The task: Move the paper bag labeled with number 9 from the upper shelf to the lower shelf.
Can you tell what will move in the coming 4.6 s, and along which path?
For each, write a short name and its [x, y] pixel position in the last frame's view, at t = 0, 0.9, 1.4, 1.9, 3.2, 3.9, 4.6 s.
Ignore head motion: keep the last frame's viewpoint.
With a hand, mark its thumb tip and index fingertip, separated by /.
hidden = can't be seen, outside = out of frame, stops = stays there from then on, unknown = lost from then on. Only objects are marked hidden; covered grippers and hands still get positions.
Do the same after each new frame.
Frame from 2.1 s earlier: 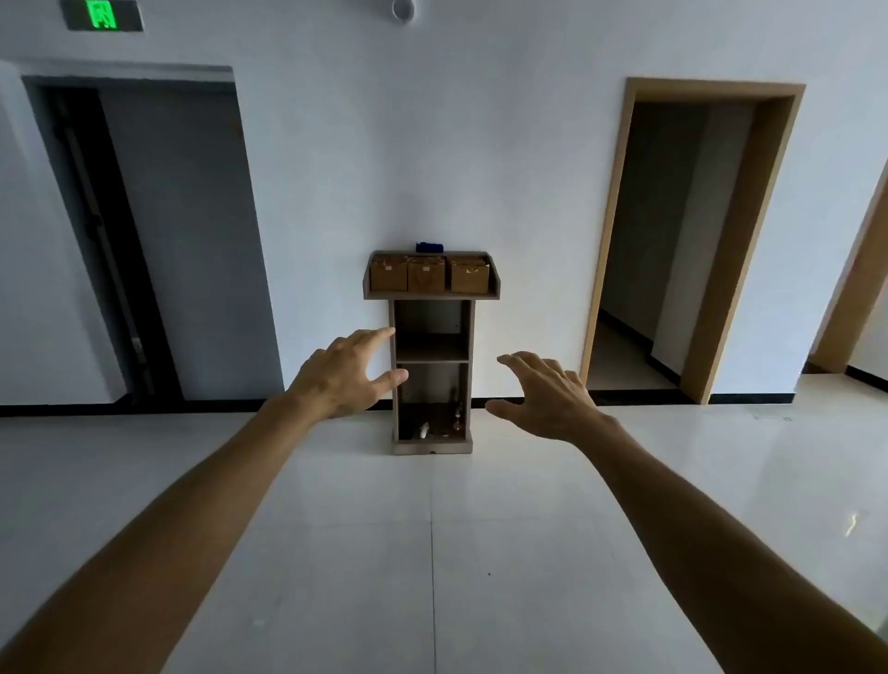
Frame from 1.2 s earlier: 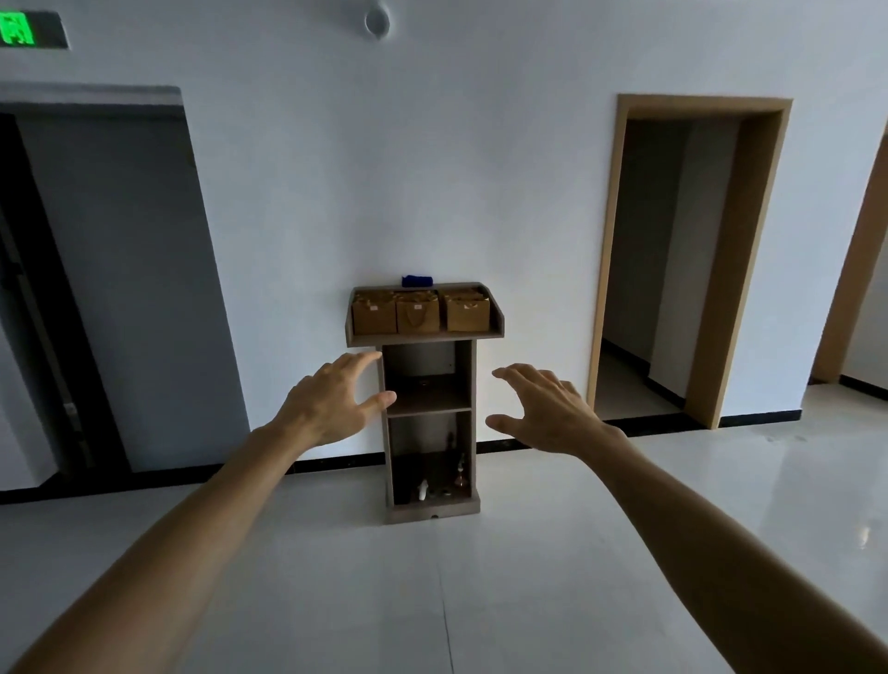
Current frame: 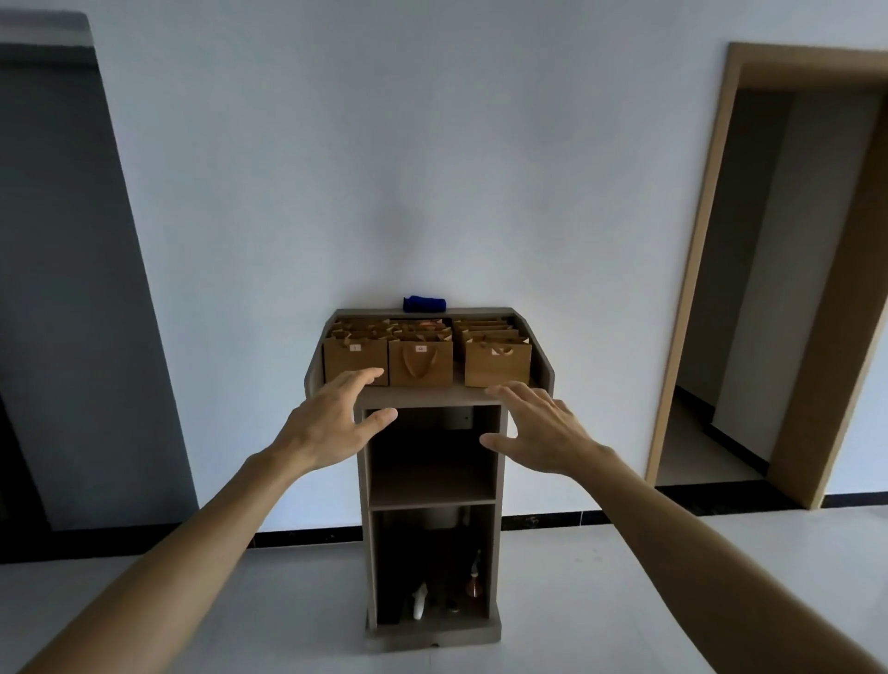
left hand: [395, 407]/[381, 364] [371, 333]/[367, 313] [364, 323]/[365, 312] [347, 347]/[350, 342] [350, 322]/[352, 320] [349, 331]/[346, 327] [351, 329]/[348, 323]
right hand: [480, 435]/[487, 385] [410, 346]/[418, 323] [395, 329]/[399, 313] [377, 331]/[377, 327] [375, 330]/[372, 331] [374, 337]/[372, 338] [367, 342]/[364, 323]

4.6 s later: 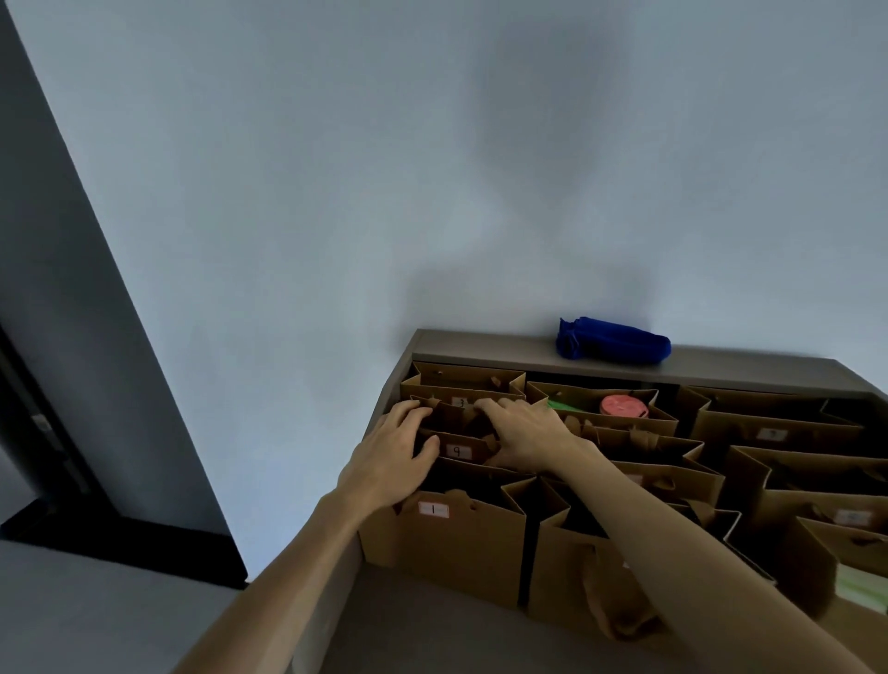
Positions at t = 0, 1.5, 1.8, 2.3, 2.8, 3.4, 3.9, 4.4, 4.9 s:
brown paper bag labeled 9: [458, 442] [487, 358] [478, 390] [448, 433] [513, 577] outside hidden outside outside
left hand: [438, 433]/[432, 403] [432, 338]/[406, 295] [421, 367]/[394, 319] [389, 410]/[388, 375] [428, 515]/[423, 438] outside outside outside outside
right hand: [476, 458]/[472, 396] [511, 299]/[512, 306] [502, 325]/[506, 318] [535, 416]/[597, 329] [621, 574]/[658, 450] outside outside outside outside

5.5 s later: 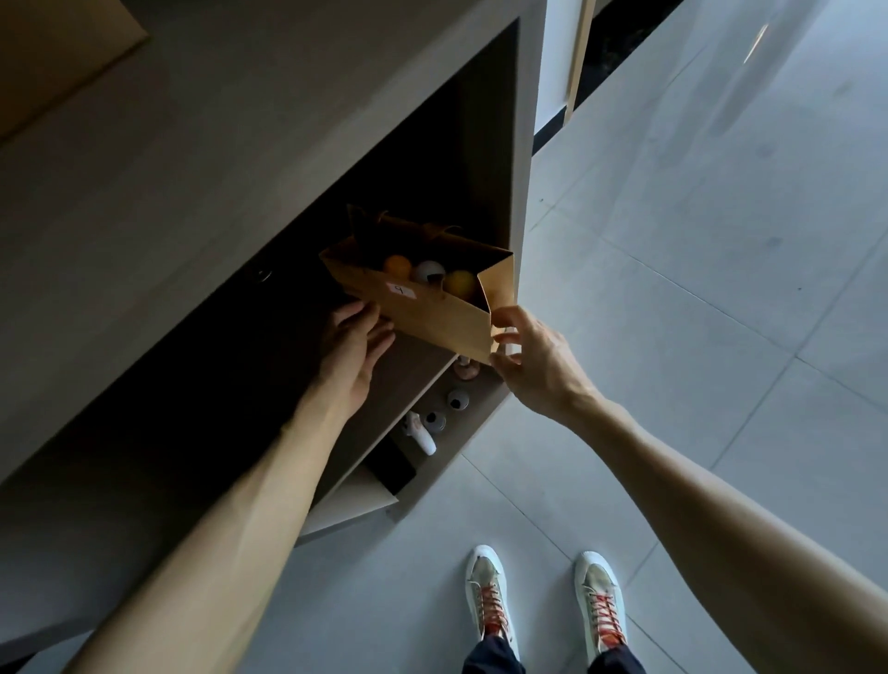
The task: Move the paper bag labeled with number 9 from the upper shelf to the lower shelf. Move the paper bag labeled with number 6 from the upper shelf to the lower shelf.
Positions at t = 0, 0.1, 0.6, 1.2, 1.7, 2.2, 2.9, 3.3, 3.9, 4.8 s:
brown paper bag labeled 9: [427, 295] [419, 290] [453, 267] [453, 267] [453, 267] hidden hidden hidden hidden hidden
left hand: [376, 312]/[368, 303] [374, 298]/[368, 285] [375, 279]/[374, 263] [419, 308]/[450, 311] unknown
right hand: [498, 353]/[491, 316] [503, 347]/[484, 306] [491, 320]/[480, 287] outside unknown

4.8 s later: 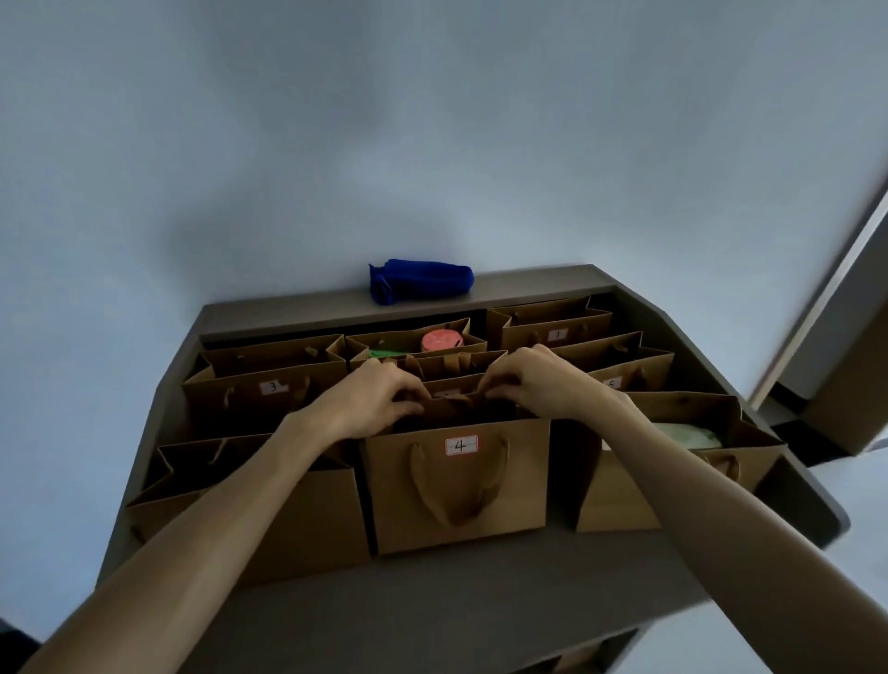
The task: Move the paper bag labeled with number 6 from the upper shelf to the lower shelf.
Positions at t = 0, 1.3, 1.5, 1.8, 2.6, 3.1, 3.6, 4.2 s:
brown paper bag labeled 6: [416, 349] [416, 349] [416, 349] [416, 349] [411, 353] [424, 370] [417, 341] [411, 344]
left hand: [419, 405]/[434, 394] [430, 435]/[442, 428] [441, 423]/[446, 424] [435, 426]/[445, 417] [427, 392]/[434, 388] [386, 352]/[392, 347] [389, 342]/[390, 324] [381, 332]/[380, 315]
right hand: [490, 391]/[476, 390] [525, 448]/[499, 442] [521, 443]/[496, 436] [486, 371]/[473, 366] [458, 365]/[453, 362] [464, 390]/[458, 386] [451, 350]/[445, 342] [437, 367]/[415, 331]

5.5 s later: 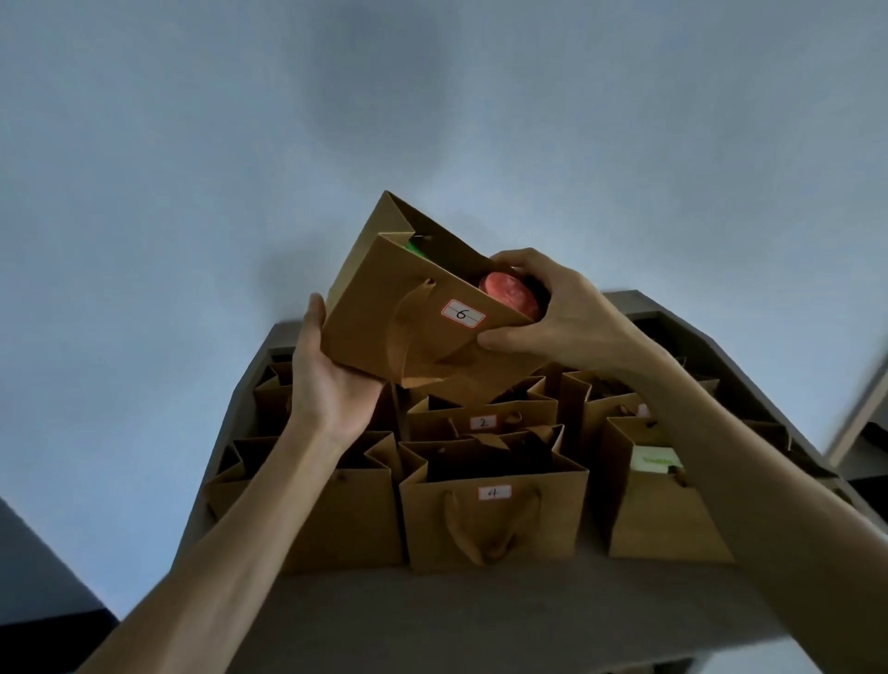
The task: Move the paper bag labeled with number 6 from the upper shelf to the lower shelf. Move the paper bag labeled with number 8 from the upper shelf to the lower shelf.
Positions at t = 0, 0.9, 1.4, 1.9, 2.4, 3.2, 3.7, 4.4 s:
brown paper bag labeled 6: [433, 314] outside outside outside outside outside outside outside
left hand: [319, 299]/[366, 288] [391, 622]/[433, 578] outside outside [502, 644]/[513, 645] [516, 630]/[520, 624] outside [617, 650]/[641, 654]
right hand: [481, 330]/[488, 262] outside/[636, 663] outside outside [538, 654]/[592, 626] outside/[582, 646] outside [788, 542]/[778, 522]

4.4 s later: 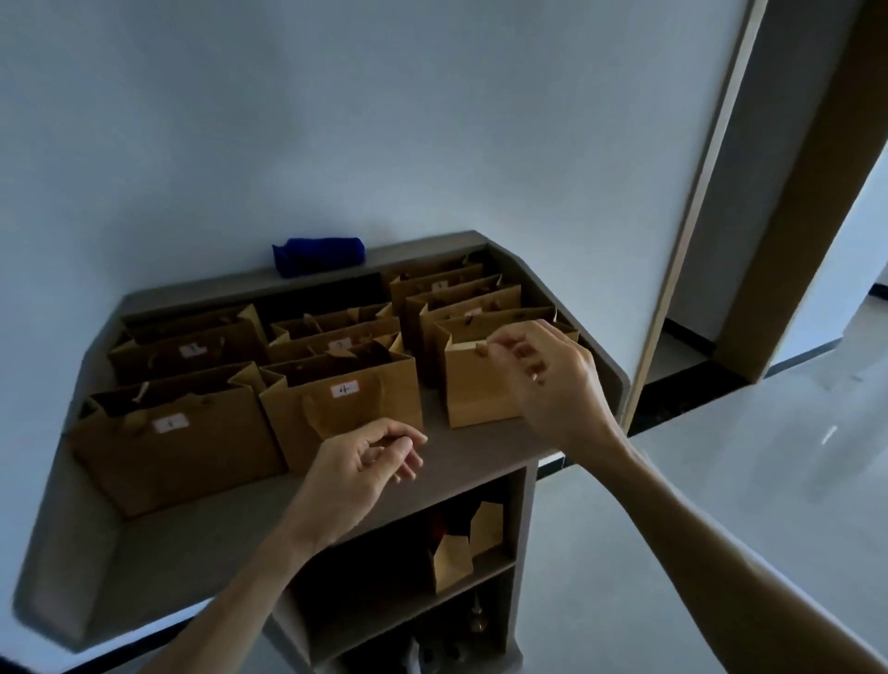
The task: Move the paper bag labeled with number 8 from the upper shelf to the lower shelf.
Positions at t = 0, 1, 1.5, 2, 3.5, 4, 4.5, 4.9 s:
brown paper bag labeled 8: [486, 375] [501, 364] [511, 358] [519, 359] [512, 371] [520, 385] [534, 406] [485, 501]
left hand: [407, 446]/[424, 445] [484, 342]/[487, 332] [490, 333]/[492, 331] [500, 364]/[505, 354] [500, 383]/[448, 350] [506, 372]/[460, 359] [503, 388]/[473, 369] [447, 467]/[424, 432]
right hand: [494, 349]/[491, 340] [512, 337]/[514, 338] [507, 304]/[509, 311] [510, 323]/[497, 320] [530, 356]/[551, 330] [535, 377]/[550, 354] [562, 389]/[577, 375] [525, 485]/[561, 463]

